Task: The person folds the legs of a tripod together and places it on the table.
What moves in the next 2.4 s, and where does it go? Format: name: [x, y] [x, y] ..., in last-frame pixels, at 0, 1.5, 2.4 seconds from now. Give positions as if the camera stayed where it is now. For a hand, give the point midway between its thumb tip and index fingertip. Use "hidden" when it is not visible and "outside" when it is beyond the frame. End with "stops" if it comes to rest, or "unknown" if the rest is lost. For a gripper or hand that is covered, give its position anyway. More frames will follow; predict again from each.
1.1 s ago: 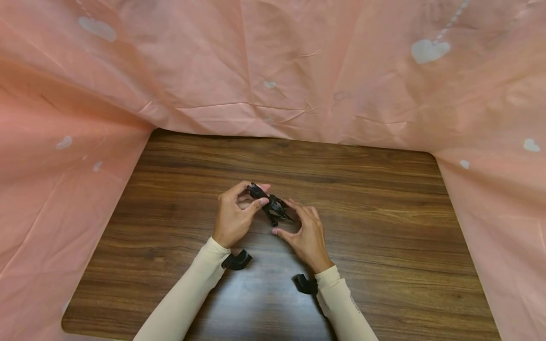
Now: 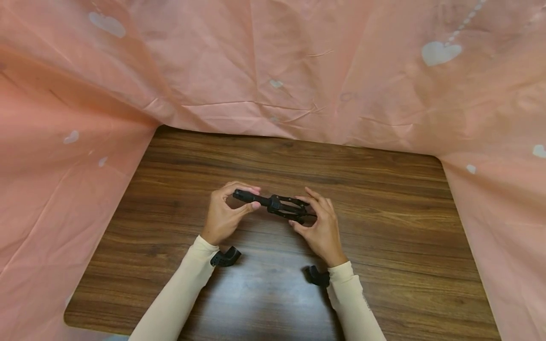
black mini tripod: [273, 204] [271, 216] [270, 220]
left hand: [265, 199] [253, 212] [254, 217]
right hand: [298, 211] [297, 219] [295, 225]

